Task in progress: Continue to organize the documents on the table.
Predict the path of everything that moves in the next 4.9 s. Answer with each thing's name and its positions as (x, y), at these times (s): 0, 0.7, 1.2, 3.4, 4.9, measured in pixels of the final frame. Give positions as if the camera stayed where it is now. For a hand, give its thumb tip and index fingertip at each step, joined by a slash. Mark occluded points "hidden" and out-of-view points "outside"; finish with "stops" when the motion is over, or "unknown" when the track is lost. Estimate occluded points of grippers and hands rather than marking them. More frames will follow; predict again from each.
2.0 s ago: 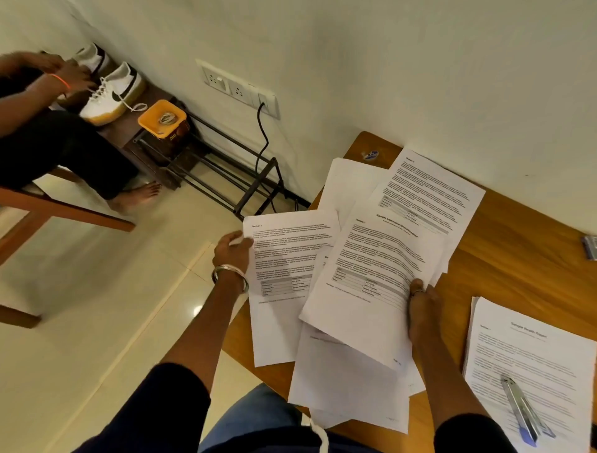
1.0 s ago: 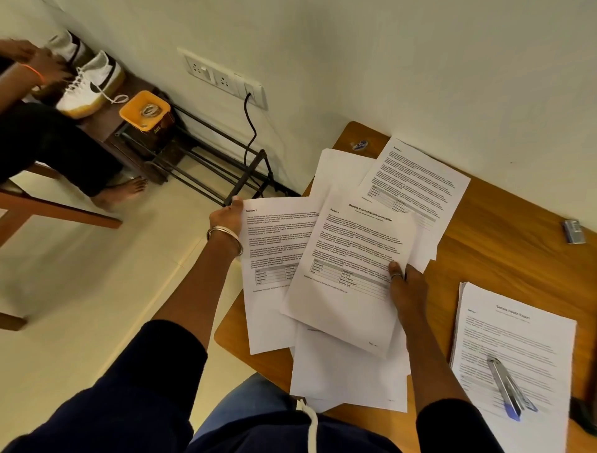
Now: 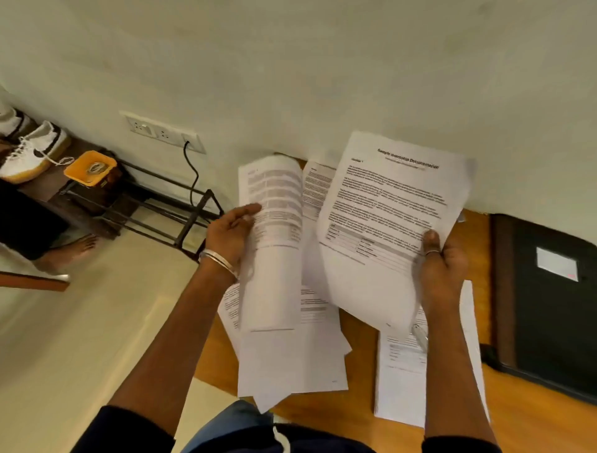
printed paper stack with title page: (392, 229) (303, 294) (316, 288) (335, 283) (387, 222)
printed paper sheet: (294, 341) (294, 341) (294, 341) (299, 322) hidden
printed paper sheet: (233, 313) (233, 313) (233, 313) (233, 313) (284, 323)
left hand: (250, 218)/(259, 210) (254, 261)/(263, 268) (301, 261)/(291, 209) (290, 251)/(292, 258) (236, 302)/(219, 292)
right hand: (431, 232)/(423, 228) (343, 277)/(344, 277) (344, 266)/(360, 258) (354, 279)/(365, 270) (380, 268)/(388, 258)

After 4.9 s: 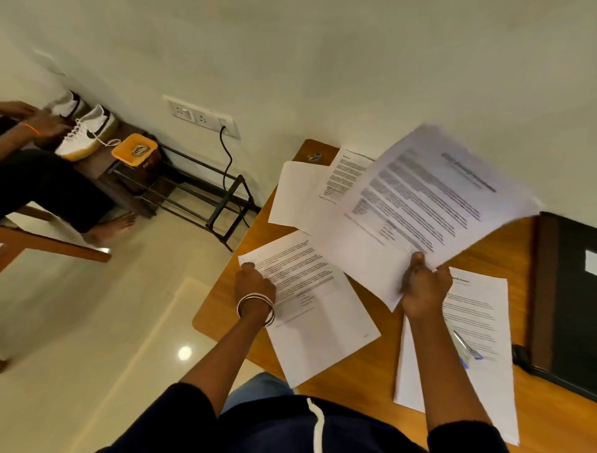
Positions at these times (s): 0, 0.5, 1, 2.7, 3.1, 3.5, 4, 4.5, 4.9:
printed paper stack with title page: (420, 210) (366, 228) (321, 243) (255, 246) (257, 247) (259, 249) (262, 251) (255, 256) (256, 255)
paper sheet with blank back: (298, 194) (298, 194) (298, 194) (298, 194) (293, 176) (285, 153) (273, 115) (307, 220) (310, 231)
printed paper sheet: (340, 182) (340, 182) (340, 182) (364, 214) (369, 205) stops

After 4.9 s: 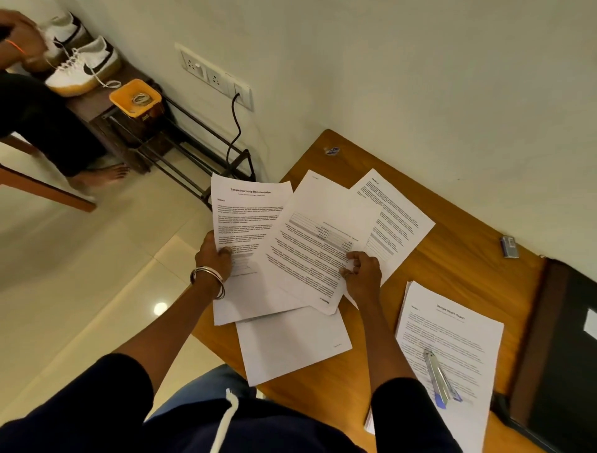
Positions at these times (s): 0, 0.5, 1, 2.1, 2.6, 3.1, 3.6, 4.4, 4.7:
printed paper stack with title page: (250, 250) (251, 248) (253, 250) (241, 194) (335, 282) (334, 297) (335, 286) (321, 283) (327, 282)
paper sheet with blank back: (315, 241) (313, 241) (306, 240) (365, 249) (344, 235) (327, 223) hidden hidden hidden
left hand: (227, 248)/(221, 232) (227, 250)/(220, 232) (226, 256)/(217, 237) (243, 233)/(254, 228) (303, 265)/(302, 255) (308, 264)/(306, 258) (331, 251)/(338, 237) (322, 247)/(337, 233) (320, 252)/(339, 239)
right hand: (340, 273)/(347, 257) (357, 219)/(363, 213) (315, 215)/(333, 176) (363, 291)/(382, 284) unknown

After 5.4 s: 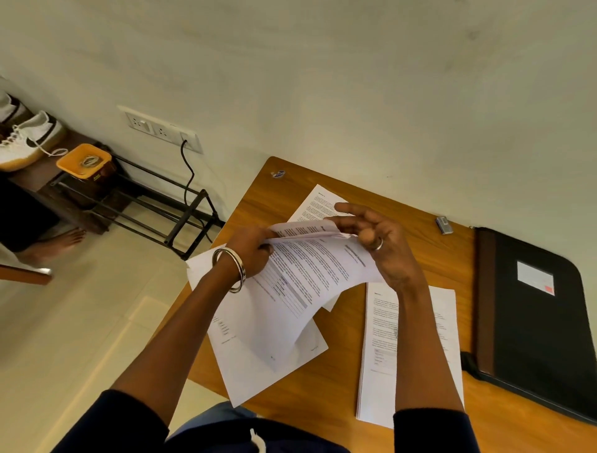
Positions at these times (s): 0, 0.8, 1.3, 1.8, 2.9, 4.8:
printed paper stack with title page: (298, 285) (294, 277) (309, 254) (299, 196) (309, 233) hidden
printed paper sheet: (319, 210) (319, 210) (319, 210) (319, 210) (319, 210) (330, 222)
left hand: (273, 244)/(279, 231) (277, 251)/(282, 213) (281, 231)/(277, 215) (255, 195)/(252, 175) (260, 228)/(256, 213) (297, 255)/(278, 233)
right hand: (343, 232)/(337, 211) (329, 206)/(332, 191) (328, 197)/(324, 185) (334, 209)/(394, 194) (334, 263)/(346, 248) unknown

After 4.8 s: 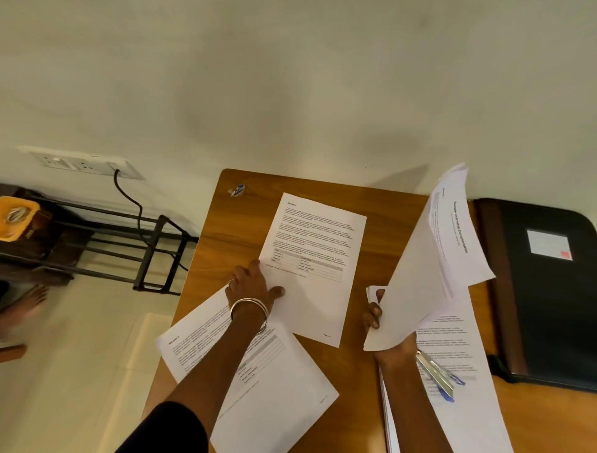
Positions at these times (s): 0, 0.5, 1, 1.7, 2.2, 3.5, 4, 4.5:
printed paper stack with title page: hidden hidden (412, 279) (303, 336) (302, 268) (330, 277) (334, 279) (275, 325)
printed paper sheet: (252, 374) (252, 374) (252, 374) (252, 374) (252, 374) (259, 380) (257, 370) (241, 399)
printed paper sheet: (310, 266) (305, 267) (319, 289) (241, 311) hidden hidden hidden hidden
left hand: (282, 288)/(254, 266) (280, 295)/(244, 274) (286, 305)/(255, 276) (269, 354)/(262, 338) (234, 318)/(221, 294) (208, 411)/(181, 415) (212, 398)/(205, 398) (199, 384)/(191, 363)

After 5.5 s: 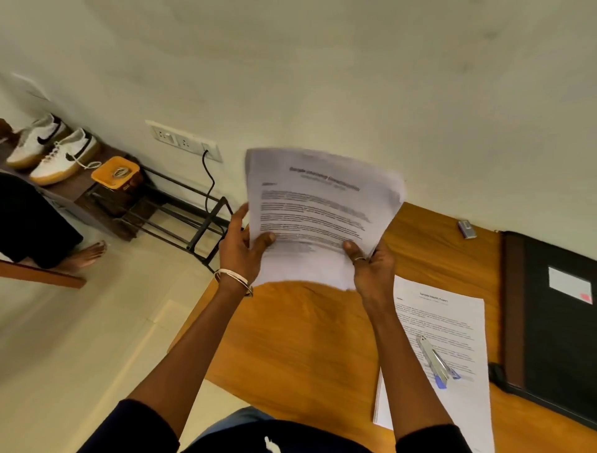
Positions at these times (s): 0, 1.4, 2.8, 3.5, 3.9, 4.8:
printed paper stack with title page: (317, 219) (312, 248) (303, 328) (301, 322) (304, 322) (320, 243)
left hand: (272, 235)/(254, 210) (262, 252)/(260, 239) (270, 291)/(274, 286) (271, 291)/(275, 285) (274, 288)/(279, 282) (279, 240)/(277, 232)
right hand: (346, 245)/(352, 233) (350, 264)/(355, 251) (362, 251)/(354, 265) (355, 258)/(350, 266) (356, 259)/(350, 265) (362, 259)/(364, 248)

